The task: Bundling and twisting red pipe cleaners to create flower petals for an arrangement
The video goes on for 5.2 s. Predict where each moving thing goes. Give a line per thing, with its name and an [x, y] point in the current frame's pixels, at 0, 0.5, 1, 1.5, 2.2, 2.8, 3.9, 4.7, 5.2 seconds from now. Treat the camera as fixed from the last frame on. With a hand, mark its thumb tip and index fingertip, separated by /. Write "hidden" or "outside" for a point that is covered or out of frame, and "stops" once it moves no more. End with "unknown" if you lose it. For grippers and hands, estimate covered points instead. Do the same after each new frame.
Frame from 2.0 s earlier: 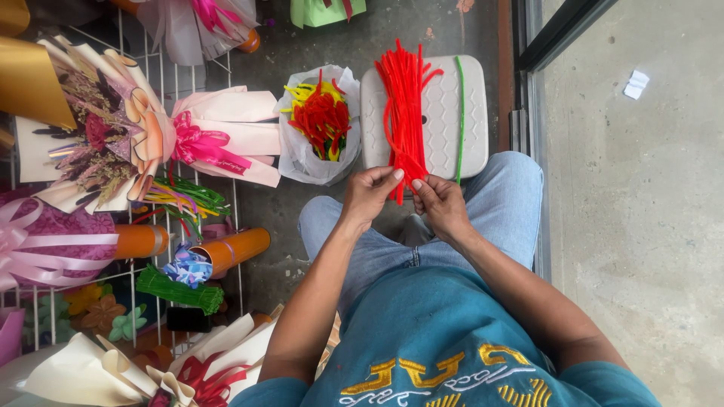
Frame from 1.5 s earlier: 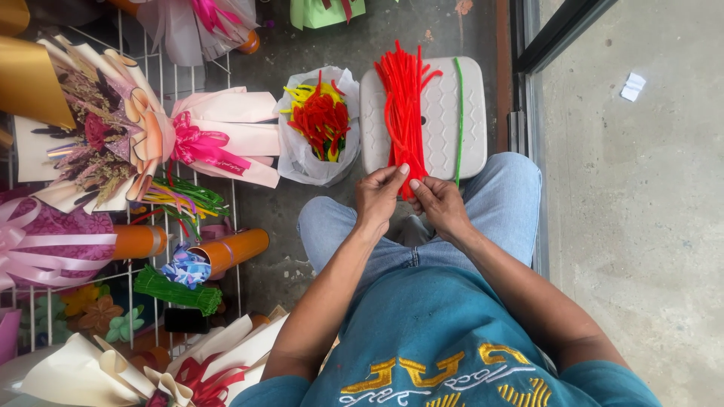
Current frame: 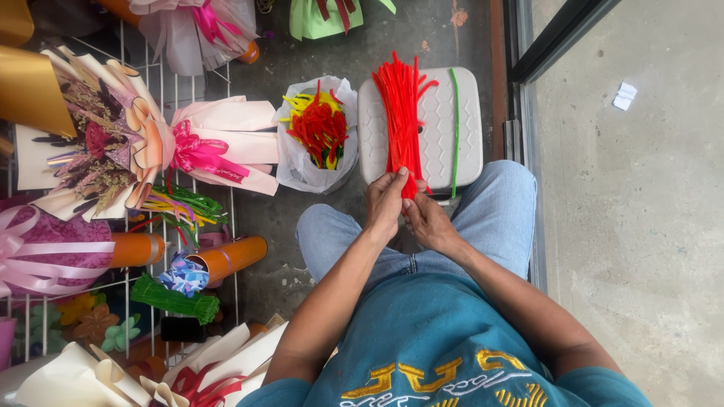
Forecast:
red pipe cleaner petal: [408, 181] [414, 183] [419, 188] [409, 184] [408, 196] [401, 173] [400, 171] [392, 166] [384, 166]
left hand: [414, 164]/[420, 178] [413, 173]/[420, 185] [422, 190]/[430, 191] [409, 186]/[417, 188] [410, 200]/[418, 205] [406, 172]/[412, 167] [406, 164]/[406, 164] [406, 154]/[406, 155] [400, 166]/[393, 162]
right hand: [404, 198]/[402, 214] [408, 203]/[404, 210] [426, 172]/[425, 185] [415, 181]/[415, 186] [428, 198]/[409, 179] [408, 184]/[409, 168] [411, 183]/[406, 189] [416, 177]/[409, 204] [415, 203]/[409, 216]

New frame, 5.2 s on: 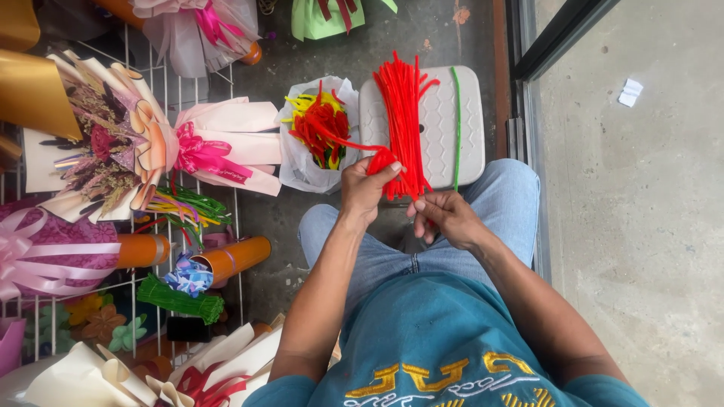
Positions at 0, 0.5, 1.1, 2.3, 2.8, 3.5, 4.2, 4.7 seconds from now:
red pipe cleaner petal: [384, 165] [395, 172] [398, 170] [400, 172] [401, 172] [404, 176] [404, 172] [403, 170]
left hand: [400, 165]/[392, 160] [413, 175]/[404, 171] [411, 165]/[411, 173] [413, 166]/[409, 174] [408, 165]/[407, 170] [413, 177]/[409, 177] [412, 177]/[411, 182] [407, 176]/[410, 194]
right hand: [415, 202]/[409, 215] [412, 210]/[409, 196] [404, 189]/[402, 192] [406, 189]/[404, 196] [406, 189]/[405, 192] [408, 186]/[406, 190] [406, 188]/[401, 200] [404, 184]/[401, 205]

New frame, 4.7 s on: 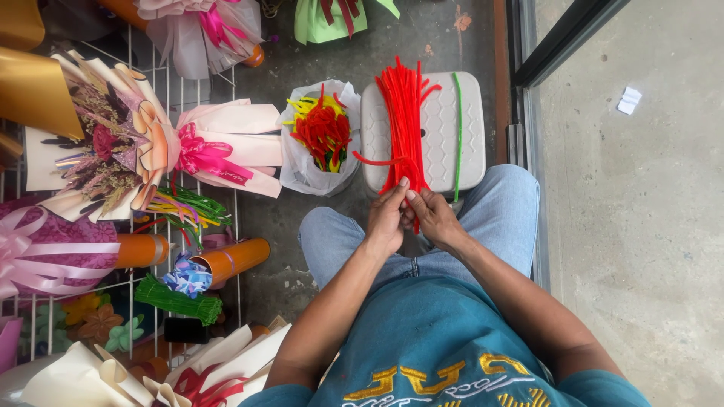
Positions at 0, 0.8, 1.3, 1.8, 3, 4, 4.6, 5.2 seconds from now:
left hand: [408, 181]/[410, 198] [415, 180]/[410, 202] [417, 181]/[418, 193] [416, 178]/[411, 200] [405, 163]/[403, 178] [403, 188]/[406, 181] [414, 194]/[412, 182] [414, 190]/[409, 178]
right hand: [405, 188]/[402, 209] [410, 191]/[402, 212] [405, 199]/[403, 210] [399, 199]/[402, 220] [403, 203]/[399, 222] [422, 191]/[411, 206] [413, 185]/[410, 203] [413, 188]/[412, 208]

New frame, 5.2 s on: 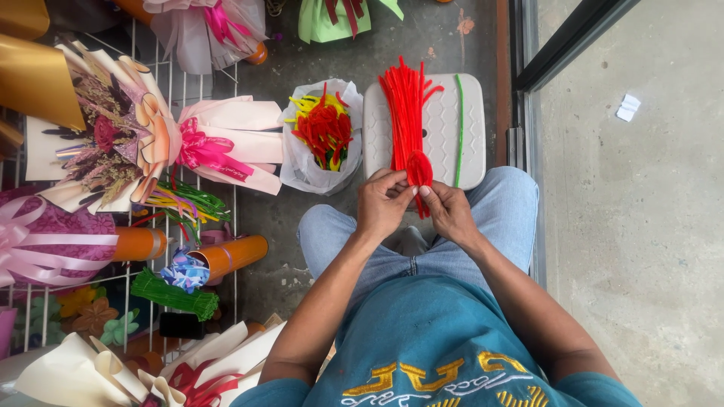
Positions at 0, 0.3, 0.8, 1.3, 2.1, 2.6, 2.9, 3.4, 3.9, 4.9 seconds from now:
red pipe cleaner petal: [419, 173] [416, 178] [404, 173] [407, 186] [410, 178] [408, 173] [404, 169] [419, 197] [422, 200] [427, 197]
left hand: [416, 189]/[411, 176] [419, 199]/[414, 182] [408, 179]/[408, 189] [401, 161]/[404, 173] [422, 183]/[423, 192] [419, 167]/[419, 190] [418, 170]/[417, 189] [420, 202]/[431, 181] [424, 205]/[429, 193] [425, 201]/[428, 191]
right hand: [415, 186]/[414, 206] [417, 189]/[418, 214] [410, 195]/[416, 216] [412, 203]/[410, 221] [417, 197]/[417, 217] [418, 193]/[416, 206] [419, 185]/[416, 202] [422, 191]/[424, 214] [422, 200]/[430, 217] [429, 197]/[428, 207]

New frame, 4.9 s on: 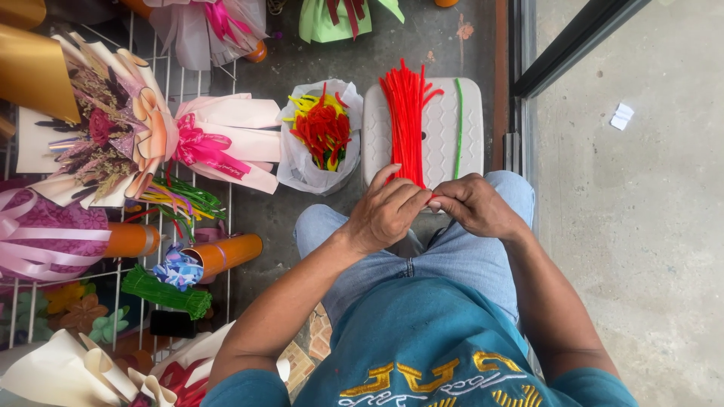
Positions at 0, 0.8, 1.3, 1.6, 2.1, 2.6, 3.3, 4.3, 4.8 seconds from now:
red pipe cleaner petal: [428, 199] [414, 180] [404, 171] [409, 176] [409, 171] [408, 181] [404, 197] [411, 192] [418, 180]
left hand: [426, 202]/[429, 193] [407, 179]/[408, 174] [400, 171]/[401, 165] [403, 179]/[408, 173] [406, 170]/[409, 164] [411, 183]/[413, 177] [413, 199]/[415, 192] [416, 209]/[417, 178] [419, 184]/[420, 194]
right hand: [430, 199]/[428, 209] [436, 181]/[436, 183] [429, 183]/[428, 183] [413, 200]/[412, 197] [411, 187]/[411, 184] [420, 180]/[417, 183] [415, 192]/[413, 194] [427, 207]/[425, 222] [403, 220]/[406, 227]

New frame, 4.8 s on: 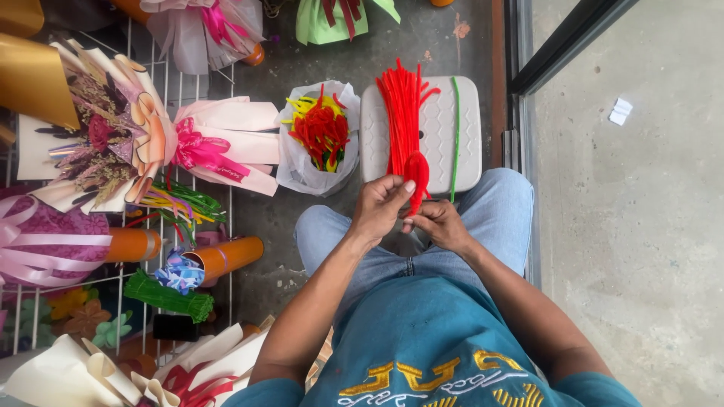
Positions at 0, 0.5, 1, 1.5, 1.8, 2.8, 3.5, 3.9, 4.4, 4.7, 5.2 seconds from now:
red pipe cleaner petal: [415, 179] [421, 180] [413, 192] [411, 193] [414, 187] [425, 194] [420, 201] [411, 205] [412, 201] [413, 199] [399, 190]
left hand: [415, 183]/[417, 193] [419, 187]/[415, 184] [406, 180]/[410, 184] [412, 186]/[412, 190] [417, 188]/[414, 189] [419, 216]/[423, 214] [397, 195]/[404, 194] [403, 198]/[405, 204] [411, 196]/[408, 199] [418, 193]/[414, 192] [401, 166]/[397, 177]
right hand: [400, 219]/[404, 226] [420, 187]/[421, 184] [420, 196]/[425, 195] [421, 195]/[424, 195] [426, 184]/[423, 185] [434, 177]/[431, 187] [414, 206]/[418, 201] [415, 210]/[417, 199] [417, 206]/[420, 195] [420, 201]/[422, 191] [397, 206]/[395, 214]

